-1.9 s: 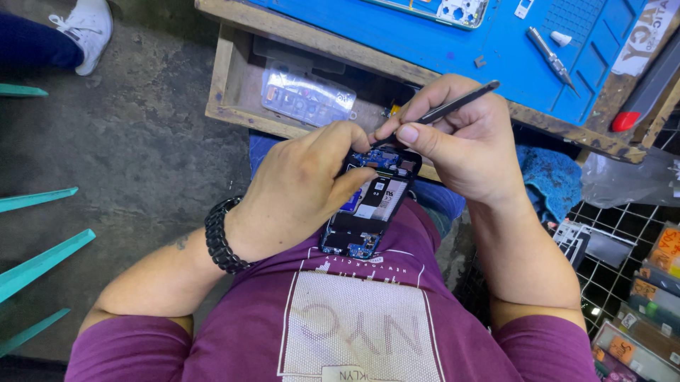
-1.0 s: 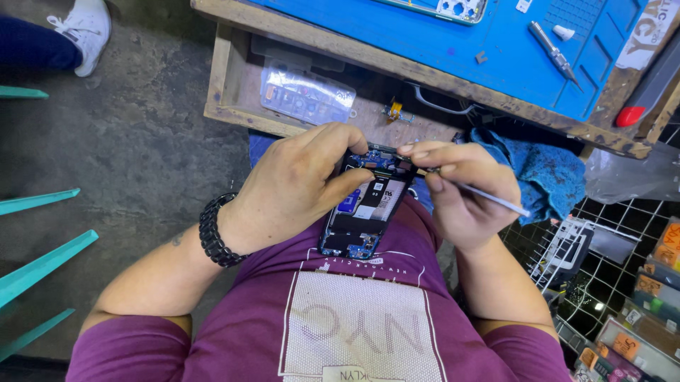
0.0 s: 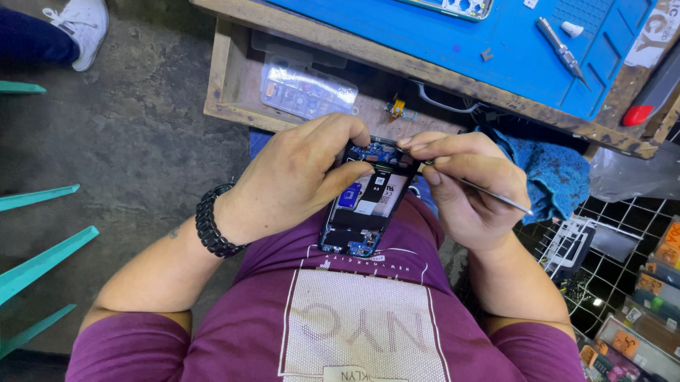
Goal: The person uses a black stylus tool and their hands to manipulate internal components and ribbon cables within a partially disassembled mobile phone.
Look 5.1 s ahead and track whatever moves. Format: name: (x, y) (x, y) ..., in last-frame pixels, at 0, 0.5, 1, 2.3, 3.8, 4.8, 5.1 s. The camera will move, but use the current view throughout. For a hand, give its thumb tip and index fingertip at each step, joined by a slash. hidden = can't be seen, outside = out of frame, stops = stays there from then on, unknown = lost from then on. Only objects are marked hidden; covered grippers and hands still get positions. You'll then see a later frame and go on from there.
black stylus-like tweezers: (472, 186) (477, 183) (392, 191) (397, 176) (460, 121) (431, 91) (428, 98)
left hand: (369, 171)/(358, 144) (368, 173)/(358, 143) (367, 180)/(361, 145) (364, 182)/(358, 140) (365, 182)/(359, 131) (366, 185)/(369, 147) (366, 177)/(365, 148)
right hand: (427, 169)/(434, 165) (446, 181)/(459, 168) (390, 187)/(381, 160) (389, 173)/(383, 161) (435, 132)/(448, 116) (408, 123)/(407, 112) (404, 124)/(408, 119)

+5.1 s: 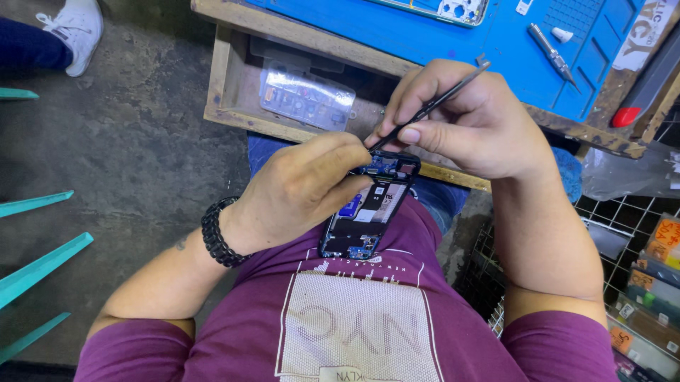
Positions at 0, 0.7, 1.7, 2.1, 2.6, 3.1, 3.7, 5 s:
black stylus-like tweezers: (430, 107) (446, 226) (418, 251) (418, 253) (418, 258) (411, 263) (400, 256) (460, 122)
right hand: (406, 132)/(410, 127) (409, 196)/(422, 194) (384, 203)/(396, 213) (385, 202)/(396, 215) (384, 204)/(392, 215) (383, 210)/(387, 215) (372, 211)/(367, 211) (430, 140)/(456, 112)

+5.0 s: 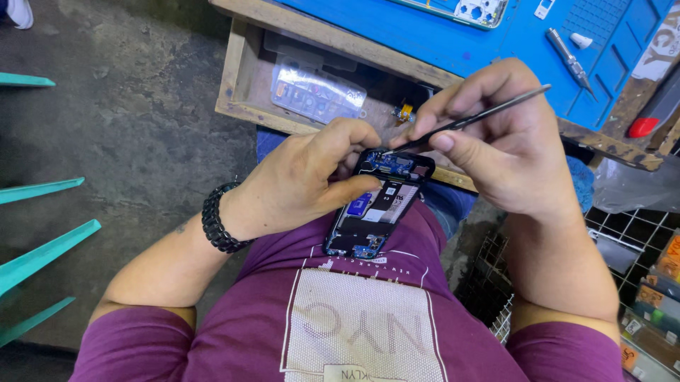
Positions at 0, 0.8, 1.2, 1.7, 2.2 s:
black stylus-like tweezers: (470, 119) (435, 104) (445, 108) (448, 103) hidden
left hand: (376, 189)/(373, 146) (377, 191)/(375, 144) (379, 192)/(375, 146) (372, 182)/(382, 152) (361, 174)/(370, 156)
right hand: (440, 136)/(466, 109) (425, 135)/(415, 114) (431, 138)/(424, 131) (434, 130)/(431, 119) (434, 170)/(423, 147)

